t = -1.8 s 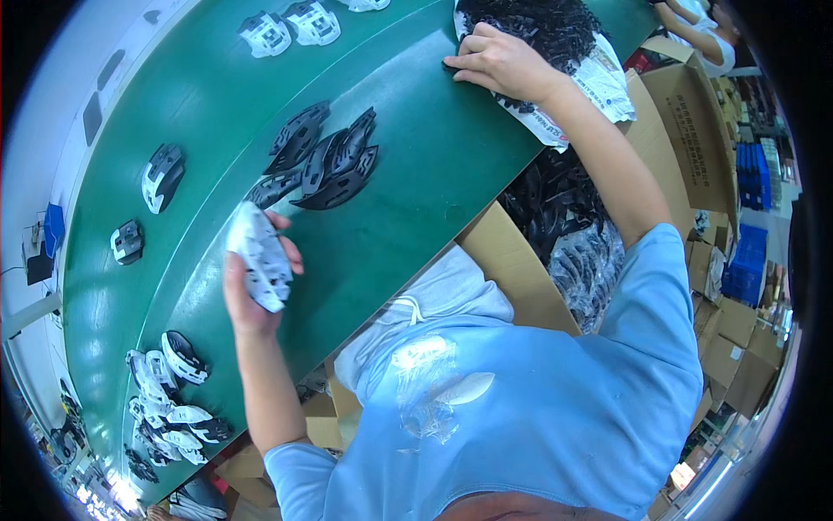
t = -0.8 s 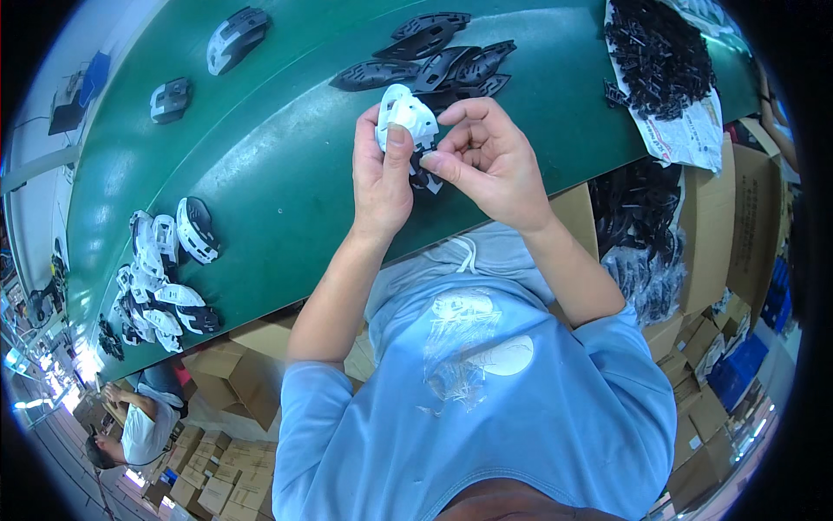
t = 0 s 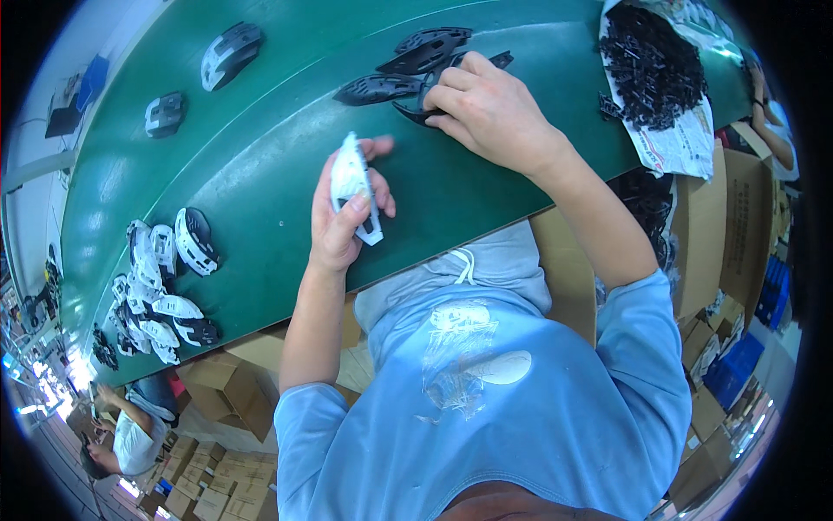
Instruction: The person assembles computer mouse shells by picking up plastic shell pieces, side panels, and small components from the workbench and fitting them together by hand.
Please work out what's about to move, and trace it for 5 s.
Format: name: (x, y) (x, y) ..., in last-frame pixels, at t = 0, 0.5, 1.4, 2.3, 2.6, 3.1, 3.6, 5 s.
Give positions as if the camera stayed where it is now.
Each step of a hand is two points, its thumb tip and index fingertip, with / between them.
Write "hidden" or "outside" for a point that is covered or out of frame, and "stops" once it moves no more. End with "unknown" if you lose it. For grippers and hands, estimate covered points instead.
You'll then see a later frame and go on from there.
white mouse shell: (354, 186) (371, 163) (383, 137) (368, 180) (280, 112) (244, 54) stops
white mouse shell: outside outside outside outside outside outside outside (437, 143)
black side panel: (416, 113) (421, 140) (414, 122) (397, 191) hidden hidden hidden hidden
small black button piece: (397, 189) (367, 193) hidden hidden hidden hidden hidden hidden
small black button piece: hidden hidden hidden hidden hidden hidden (633, 74) (416, 174)
left hand: (368, 196)/(371, 135) (339, 148)/(398, 114) (378, 142)/(360, 121) (406, 175)/(379, 155) (296, 90)/(274, 88) outside (307, 4)/outside (467, 176)/(429, 125)
right hand: (436, 117)/(436, 101) (437, 158)/(436, 136) (434, 159)/(424, 125) (404, 215)/(403, 166) (561, 128)/(561, 103) (619, 98)/(616, 84) (636, 72)/(636, 63) (447, 185)/(447, 133)

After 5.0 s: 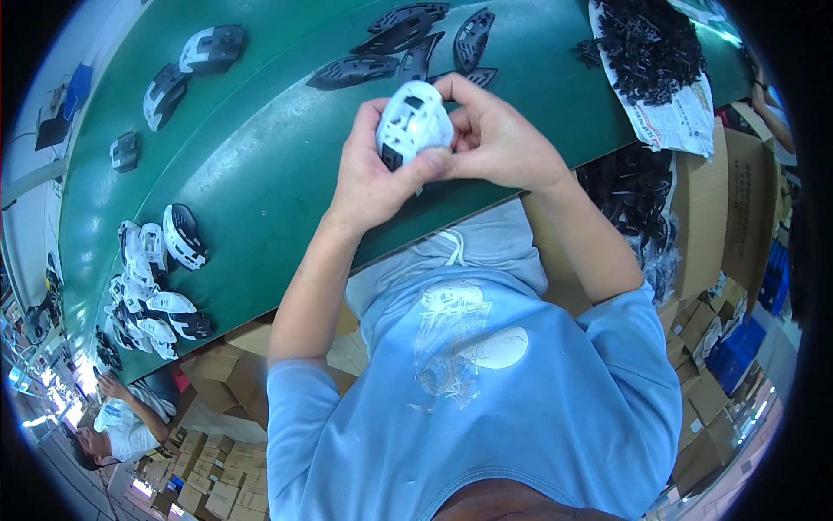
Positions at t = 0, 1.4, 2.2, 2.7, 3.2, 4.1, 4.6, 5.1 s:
white mouse shell: (414, 124) (339, 120) (371, 142) (447, 166) (419, 157) (185, 45) stops
white mouse shell: outside outside outside outside outside outside outside (370, 87)
black side panel: (474, 78) (436, 84) (402, 116) (449, 176) (422, 157) hidden hidden hidden
small black button piece: hidden hidden hidden hidden hidden (574, 72) (578, 104) (442, 156)
left hand: (445, 157)/(406, 106) (368, 127)/(348, 96) (348, 156)/(368, 121) (452, 169)/(426, 136) (413, 147)/(369, 124) (271, 16)/outside (315, 14)/outside (366, 62)/(374, 54)
right hand: (426, 167)/(424, 113) (446, 139)/(442, 103) (416, 186)/(413, 122) (437, 200)/(438, 144) (538, 89)/(538, 73) (572, 79)/(565, 57) (579, 105)/(577, 85) (452, 154)/(458, 135)

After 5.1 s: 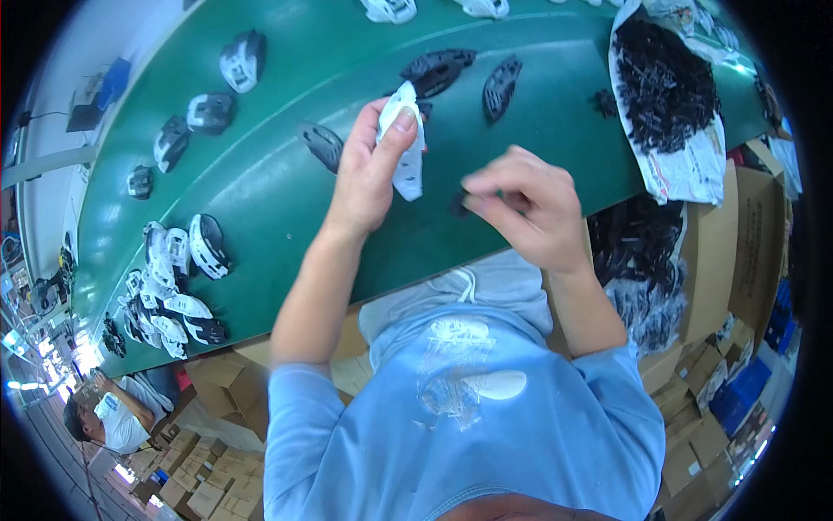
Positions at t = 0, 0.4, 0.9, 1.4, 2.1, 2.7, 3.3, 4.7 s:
white mouse shell: (404, 137) (431, 161) (439, 190) (420, 201) (418, 191) (426, 178) (418, 163) (469, 203)
black side panel: (501, 87) (501, 87) (501, 87) (524, 111) (550, 126) (531, 124) (452, 154) (482, 204)
small black button piece: (462, 202) (442, 195) (426, 211) (411, 227) (413, 218) hidden hidden hidden
left hand: (401, 107)/(408, 96) (425, 155)/(421, 137) (452, 204)/(433, 157) (418, 198)/(446, 166) (416, 179)/(441, 153) (402, 160)/(422, 134) (412, 156)/(411, 137) (490, 227)/(475, 172)
right hand: (472, 201)/(479, 184) (450, 195)/(467, 174) (461, 202)/(464, 178) (526, 115)/(534, 94) (532, 168)/(537, 155) (524, 164)/(539, 135) (461, 203)/(458, 168) (532, 186)/(535, 159)

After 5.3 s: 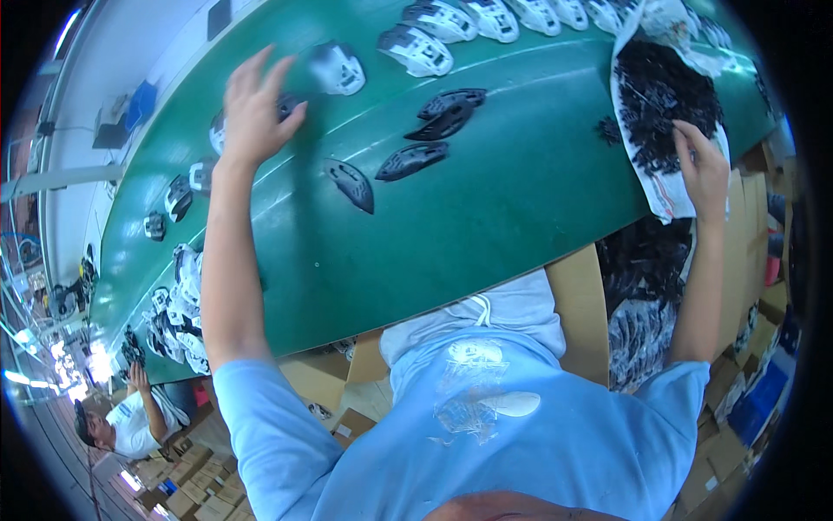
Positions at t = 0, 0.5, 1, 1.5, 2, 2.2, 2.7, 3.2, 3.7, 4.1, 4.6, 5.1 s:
white mouse shell: (336, 68) (355, 83) (434, 191) (380, 249) (376, 247) (386, 238) (386, 239) (386, 217) (388, 221) (436, 215) (483, 220) (428, 217)
black side panel: (413, 160) (413, 160) (413, 160) (413, 160) (419, 196) (421, 197) (429, 194) (452, 182) (435, 192) (438, 177) (477, 220) (414, 210)
small black button piece: hidden (551, 180) (451, 216) (382, 267) (395, 259) (400, 256) (396, 260) (407, 222) hidden hidden hidden hidden
left hand: (295, 98)/(286, 55) (362, 103)/(345, 66) (442, 197)/(431, 165) (398, 270)/(406, 212) (385, 249)/(416, 205) (398, 228)/(416, 203) (386, 233)/(419, 191) (369, 210)/(394, 178) (404, 207)/(399, 192) (394, 240)/(420, 194) (488, 214)/(465, 192) (438, 235)/(405, 180)
right hand: (675, 133)/(674, 121) (557, 181)/(558, 160) (452, 214)/(467, 201) (431, 177)/(424, 159) (437, 205)/(427, 186) (448, 216)/(431, 193) (449, 215)/(444, 187) (462, 230)/(461, 195) (444, 240)/(440, 205) (453, 246)/(456, 182) (470, 247)/(479, 197) (640, 158)/(642, 144)

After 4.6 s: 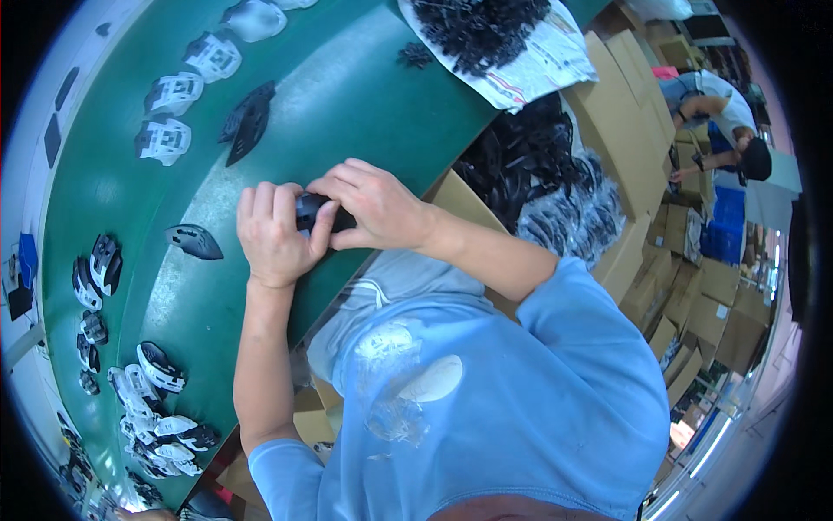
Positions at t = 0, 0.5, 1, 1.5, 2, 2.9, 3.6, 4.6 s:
white mouse shell: (312, 212) (255, 237) (84, 260) stops
white mouse shell: (163, 138) (163, 138) (175, 144) (177, 143) (245, 216) (199, 359) (235, 268) (224, 245)
black side panel: (325, 212) (258, 234) hidden hidden hidden hidden hidden hidden
black side panel: (194, 241) (194, 241) (194, 241) (194, 241) (194, 241) (215, 238) (246, 219) (246, 203)
small black button piece: hidden hidden (493, 67) (399, 123) (266, 229) (234, 369) hidden hidden
left hand: (332, 201)/(301, 192) (293, 245)/(237, 213) (163, 171)/(154, 122) (189, 149)/(161, 120) (228, 218)/(249, 189) (214, 360)/(223, 296) (203, 264)/(230, 218) (228, 247)/(245, 212)
right hand: (334, 240)/(316, 191) (473, 70)/(470, 56) (495, 63)/(494, 58) (407, 116)/(406, 103) (272, 219)/(277, 201) (213, 236)/(198, 242) (290, 233)/(272, 215) (297, 256)/(262, 203)

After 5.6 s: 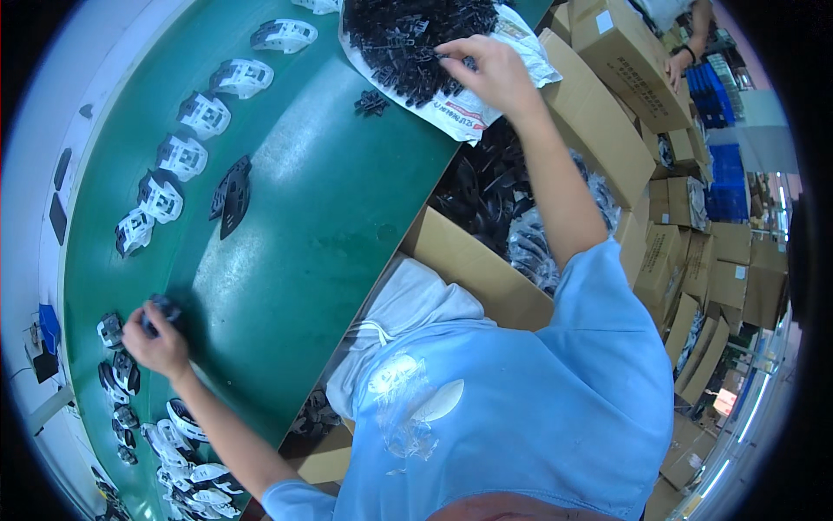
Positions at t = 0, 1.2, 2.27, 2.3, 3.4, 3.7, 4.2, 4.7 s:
white mouse shell: (159, 317) (124, 348) (124, 348) (124, 348) (124, 348) (124, 348) (124, 348) hidden
white mouse shell: (134, 231) (225, 285) (245, 306) (239, 311) (222, 320) (235, 312) (277, 287) (129, 319)
black side panel: (236, 206) (236, 206) (236, 206) (236, 206) (245, 282) (238, 272) (294, 281) (135, 314)
small black button piece: (440, 57) (261, 278) hidden hidden hidden hidden hidden hidden
left hand: (152, 300)/(144, 305) (219, 276)/(235, 253) (270, 299)/(259, 272) (264, 302)/(258, 273) (234, 306)/(235, 290) (226, 328)/(246, 276) (300, 265)/(271, 258) (124, 307)/(116, 307)
right hand: (441, 63)/(435, 50) (267, 278)/(266, 269) (266, 246)/(246, 228) (264, 230)/(242, 216) (285, 300)/(256, 283) (290, 313)/(251, 267) (305, 295)/(280, 258) (374, 96)/(361, 84)

